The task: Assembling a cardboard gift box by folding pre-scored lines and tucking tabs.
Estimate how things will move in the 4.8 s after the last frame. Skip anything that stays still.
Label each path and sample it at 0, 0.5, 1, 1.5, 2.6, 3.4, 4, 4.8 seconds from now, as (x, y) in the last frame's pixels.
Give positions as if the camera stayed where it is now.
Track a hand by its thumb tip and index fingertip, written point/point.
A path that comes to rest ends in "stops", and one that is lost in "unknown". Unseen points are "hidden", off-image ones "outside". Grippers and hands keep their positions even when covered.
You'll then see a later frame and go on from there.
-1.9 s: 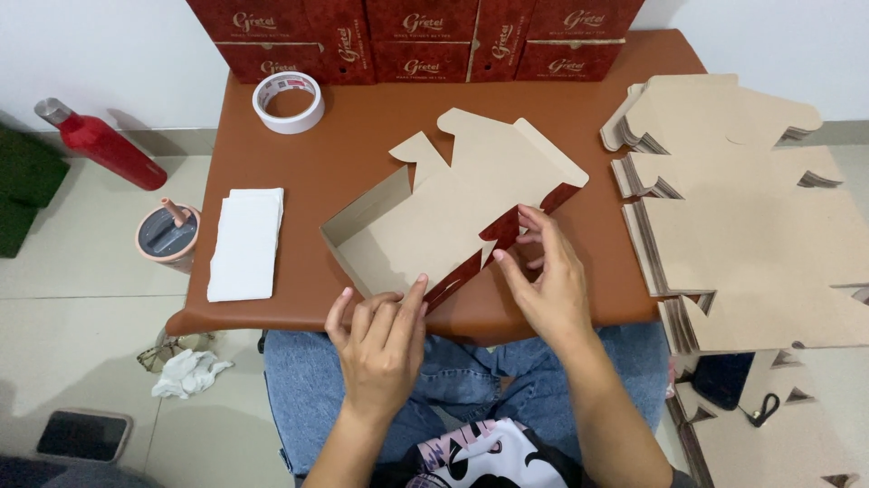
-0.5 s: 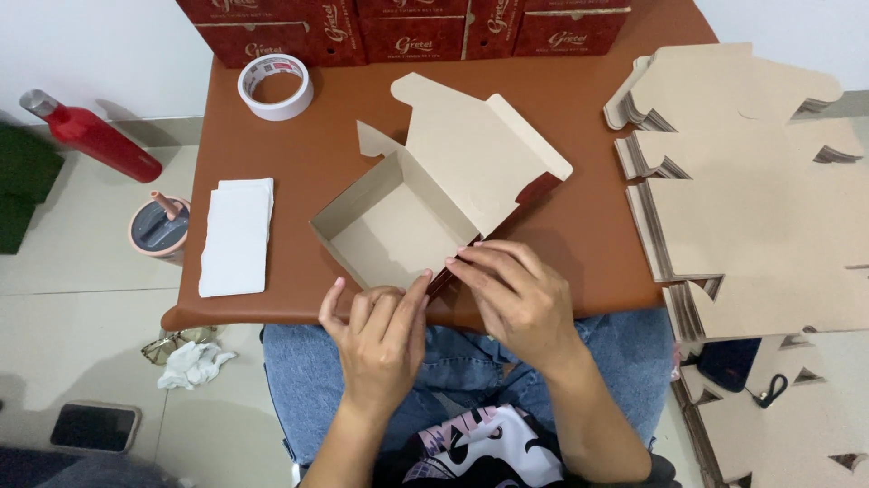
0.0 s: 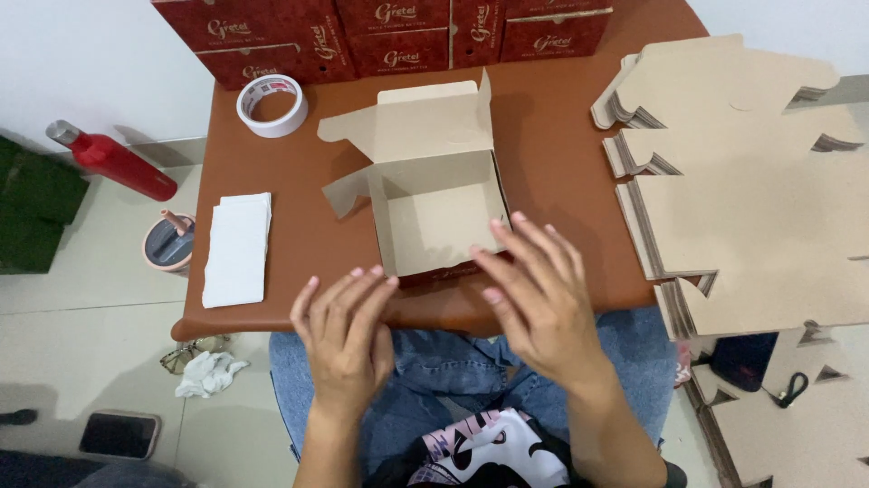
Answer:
red cardboard gift box with patterned tan lid: (428, 190) (437, 187) (444, 169) (438, 165) (453, 190) (454, 183) stops
white tissue sheet: (239, 251) (239, 251) (239, 251) (239, 251) (239, 251) (239, 251) (232, 245) (257, 226)
left hand: (374, 314)/(392, 280) (329, 301)/(350, 252) (397, 231)/(408, 212) (414, 218)/(419, 212) (450, 277)/(438, 238) (145, 318)/(158, 273) (192, 293)/(169, 259) (205, 306)/(157, 260)
right hand: (488, 286)/(474, 250) (504, 273)/(469, 253) (487, 245)/(475, 223) (483, 247)/(466, 222) (477, 274)/(462, 247) (208, 314)/(191, 297) (214, 291)/(211, 289) (250, 239)/(248, 240)

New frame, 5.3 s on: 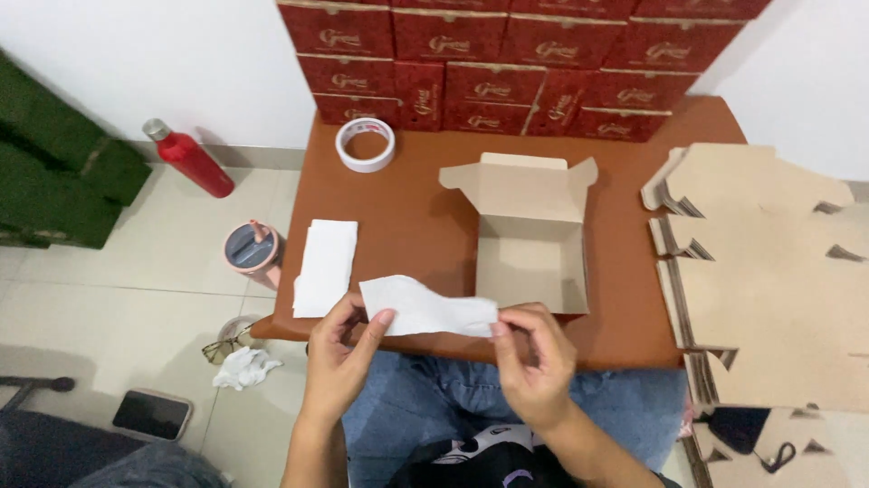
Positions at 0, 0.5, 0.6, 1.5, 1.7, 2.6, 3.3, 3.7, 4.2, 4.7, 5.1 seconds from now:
red cardboard gift box with patterned tan lid: (527, 237) (527, 237) (527, 237) (531, 236) (530, 233) (537, 270) stops
white tissue sheet: (428, 309) (530, 262) (530, 261) (527, 288) stops
left hand: (388, 317)/(389, 312) (485, 263)/(488, 254) (486, 257)/(490, 253) (453, 152)/(436, 154) (456, 161)/(455, 147) (475, 285)/(471, 250) (483, 290)/(478, 246) (472, 283)/(472, 241) (467, 290)/(473, 250) (464, 289)/(471, 246) (481, 287)/(502, 259)
right hand: (492, 328)/(498, 316) (578, 260)/(569, 259) (575, 258)/(566, 255) (596, 168)/(614, 148) (608, 173)/(610, 145) (608, 276)/(623, 268) (598, 284)/(603, 275) (600, 285)/(621, 240) (601, 277)/(600, 242) (605, 286)/(603, 248) (603, 291)/(600, 254)

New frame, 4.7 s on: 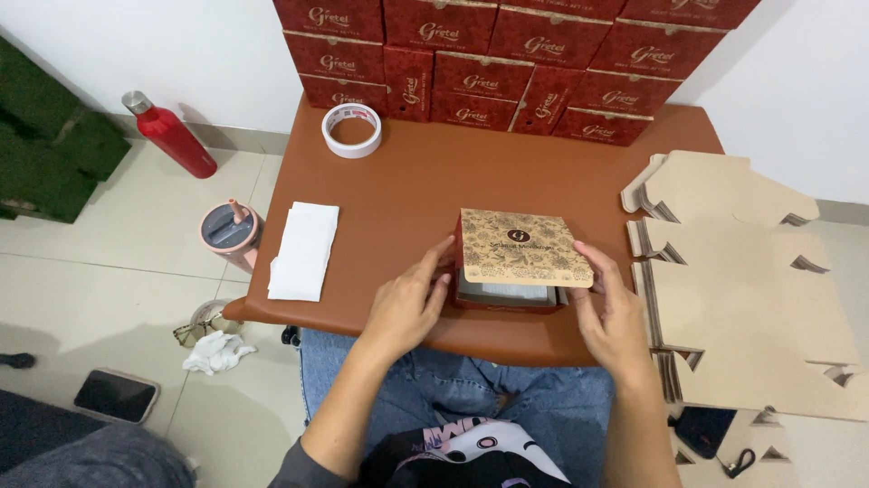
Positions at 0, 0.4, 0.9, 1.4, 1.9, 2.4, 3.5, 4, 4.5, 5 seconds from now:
red cardboard gift box with patterned tan lid: (516, 259) (517, 264) (513, 256) (515, 260) (515, 256) (511, 249) (509, 247) (569, 250) (740, 117) (712, 84)
left hand: (442, 279)/(450, 238) (458, 278)/(480, 251) (454, 274)/(480, 244) (471, 291)/(486, 269) (468, 290)/(483, 274) (457, 290)/(474, 273) (457, 281)/(462, 243) (521, 293)/(523, 239) (678, 149)/(688, 110) (675, 98)/(677, 90)
right hand: (578, 283)/(578, 245) (576, 288)/(574, 252) (577, 287)/(565, 252) (560, 298)/(552, 269) (561, 300)/(548, 283) (550, 304)/(547, 281) (538, 304)/(550, 269) (588, 314)/(602, 282) (776, 168)/(795, 135) (740, 121)/(752, 97)

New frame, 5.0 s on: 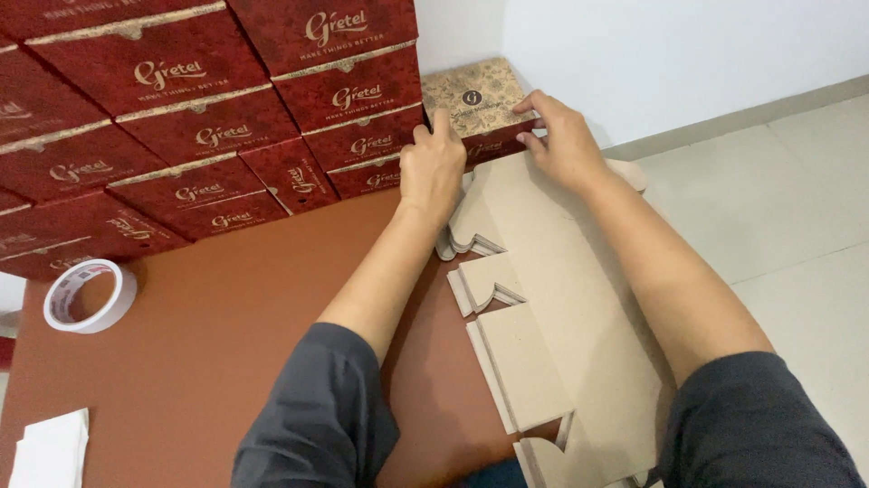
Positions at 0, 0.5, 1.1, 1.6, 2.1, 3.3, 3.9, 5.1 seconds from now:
red cardboard gift box with patterned tan lid: (478, 108) (484, 138) stops
die-cut cardboard box blank: (570, 312) (570, 312) (570, 312) (570, 312) (603, 339) (330, 430) (330, 387) (319, 435)
left hand: (442, 139)/(440, 131) (438, 184)/(442, 155) (333, 481)/(322, 423) (333, 487)/(318, 428) outside/(313, 434) outside outside outside
right hand: (523, 135)/(519, 109) (537, 161)/(532, 104) outside/(353, 451) outside/(578, 483) outside outside outside/(378, 455) outside

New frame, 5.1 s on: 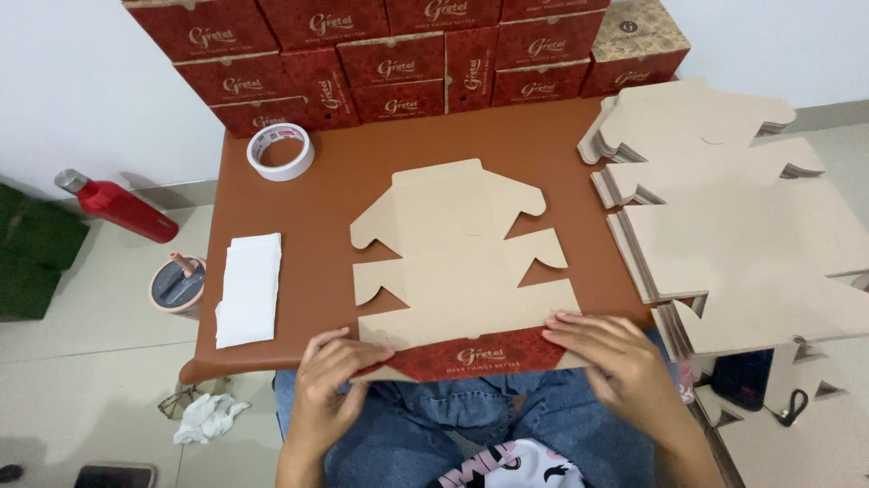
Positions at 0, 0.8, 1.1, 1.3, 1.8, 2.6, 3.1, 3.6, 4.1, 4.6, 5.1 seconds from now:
die-cut cardboard box blank: (459, 278) (449, 248) (452, 235) (456, 239) (458, 260) (457, 267) (451, 252) (456, 255) (451, 244) (450, 257) (456, 254)
left hand: (368, 376)/(390, 355) (374, 269)/(352, 246) (355, 288)/(356, 241) (352, 286)/(355, 246) (403, 276)/(371, 193) (380, 287)/(379, 271) (389, 259)/(385, 245) (386, 259)/(381, 249) (390, 259)/(402, 171) (401, 254)/(407, 211) (401, 253)/(405, 212)
right hand: (585, 357)/(549, 333) (507, 266)/(516, 234) (373, 327)/(382, 253) (373, 325)/(374, 262) (515, 247)/(538, 181) (542, 269)/(536, 265) (480, 253)/(493, 213) (383, 295)/(397, 241) (490, 234)/(484, 184) (493, 233)/(470, 197) (465, 233)/(434, 198)

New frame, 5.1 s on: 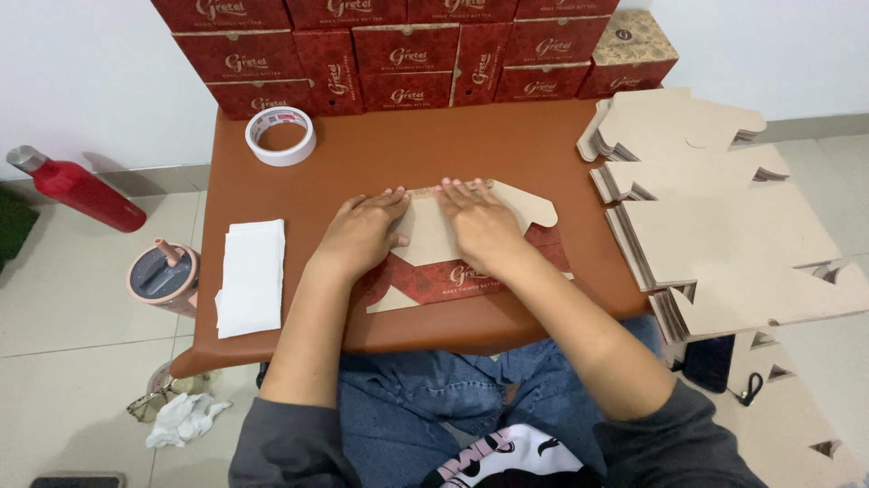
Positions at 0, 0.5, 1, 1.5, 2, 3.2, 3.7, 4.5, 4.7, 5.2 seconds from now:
die-cut cardboard box blank: (455, 247) (460, 244) (455, 244) (456, 232) (472, 230) (484, 235) (484, 274) (489, 282) (487, 277) (472, 233)
left hand: (405, 243)/(408, 203) (403, 243)/(421, 200) (430, 251)/(424, 197) (434, 250)/(424, 195) (423, 222)/(378, 195) (471, 237)/(435, 172) (456, 331)/(444, 286) (423, 258)/(393, 237) (410, 216)/(396, 194) (396, 182)/(390, 166)
right hand: (467, 225)/(437, 190) (529, 233)/(546, 206) (483, 252)/(482, 218) (473, 205)/(476, 170) (498, 291)/(505, 245) (500, 296)/(512, 243) (545, 329)/(543, 296) (553, 244)/(560, 234) (545, 204)/(555, 178) (529, 171)/(523, 151)

